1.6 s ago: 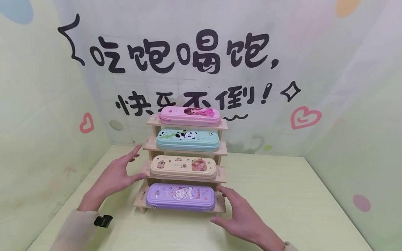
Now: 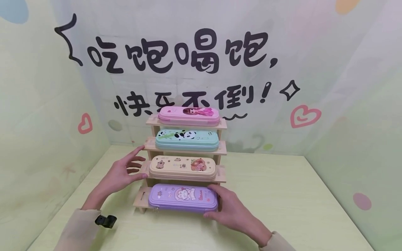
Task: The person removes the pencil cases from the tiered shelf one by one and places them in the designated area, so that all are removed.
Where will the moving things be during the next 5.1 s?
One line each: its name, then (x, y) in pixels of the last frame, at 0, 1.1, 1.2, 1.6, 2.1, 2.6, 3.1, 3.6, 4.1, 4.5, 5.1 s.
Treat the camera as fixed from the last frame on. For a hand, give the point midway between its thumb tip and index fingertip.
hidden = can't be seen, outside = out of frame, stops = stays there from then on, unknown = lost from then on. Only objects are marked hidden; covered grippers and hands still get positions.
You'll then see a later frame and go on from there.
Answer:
purple bunny pencil case: (183, 197) (188, 199) (189, 199) (198, 202) (224, 201) (252, 194) (271, 185) (274, 173) (270, 170) (267, 169) (264, 168)
right hand: (206, 201) (208, 205) (209, 204) (220, 205) (248, 202) (277, 197) (295, 187) (294, 175) (288, 171) (285, 170) (280, 170)

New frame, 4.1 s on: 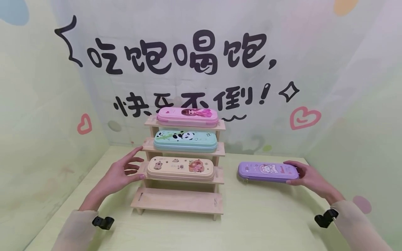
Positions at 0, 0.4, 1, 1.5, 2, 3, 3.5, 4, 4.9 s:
right hand: (287, 173) (284, 172) (280, 172) (280, 172) (282, 172) (282, 177) (260, 184) (232, 181) (206, 171)

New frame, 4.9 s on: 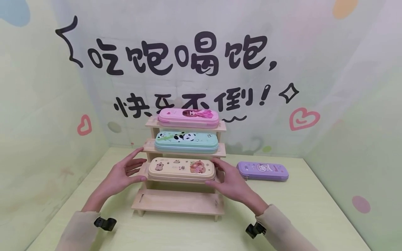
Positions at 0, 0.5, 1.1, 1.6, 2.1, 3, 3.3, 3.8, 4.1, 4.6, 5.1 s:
cream capybara pencil case: (182, 169) (182, 169) (182, 170) (183, 171) (185, 172) (193, 175) (199, 177) (214, 182) (229, 183) (255, 183) (275, 184)
right hand: (207, 171) (206, 171) (203, 171) (202, 171) (203, 172) (212, 176) (219, 178) (236, 182) (251, 183) (278, 184) (298, 187)

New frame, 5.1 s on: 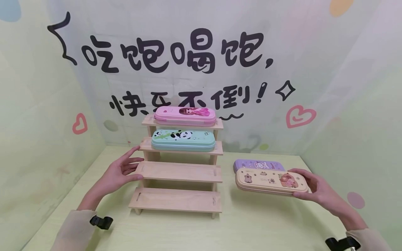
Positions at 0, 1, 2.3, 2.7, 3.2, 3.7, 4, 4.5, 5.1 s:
cream capybara pencil case: (272, 181) (269, 185) (267, 184) (268, 184) (268, 185) (267, 185) (249, 183) stops
right hand: (294, 183) (288, 184) (286, 184) (286, 184) (286, 184) (286, 184) (289, 180) (273, 170) (240, 152)

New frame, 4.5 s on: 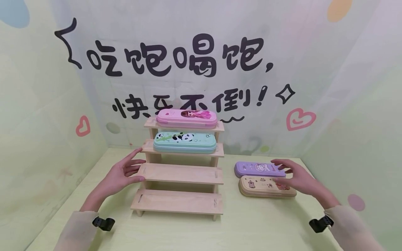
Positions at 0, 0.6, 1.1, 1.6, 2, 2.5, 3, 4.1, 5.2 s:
mint panda pencil case: (185, 142) (185, 142) (185, 142) (185, 142) (185, 142) (185, 143) (185, 142) (188, 145) (196, 151)
right hand: (274, 172) (241, 154) (219, 144) (213, 144) (211, 143) (210, 144) (206, 144) (206, 145) (218, 151)

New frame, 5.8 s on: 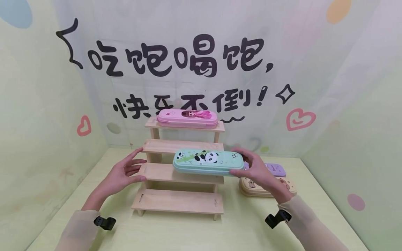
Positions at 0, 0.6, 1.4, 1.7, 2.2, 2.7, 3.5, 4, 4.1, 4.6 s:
mint panda pencil case: (208, 161) (228, 174) (258, 188) (268, 194) (275, 204) stops
right hand: (230, 162) (251, 176) (283, 190) (291, 196) (298, 205) stops

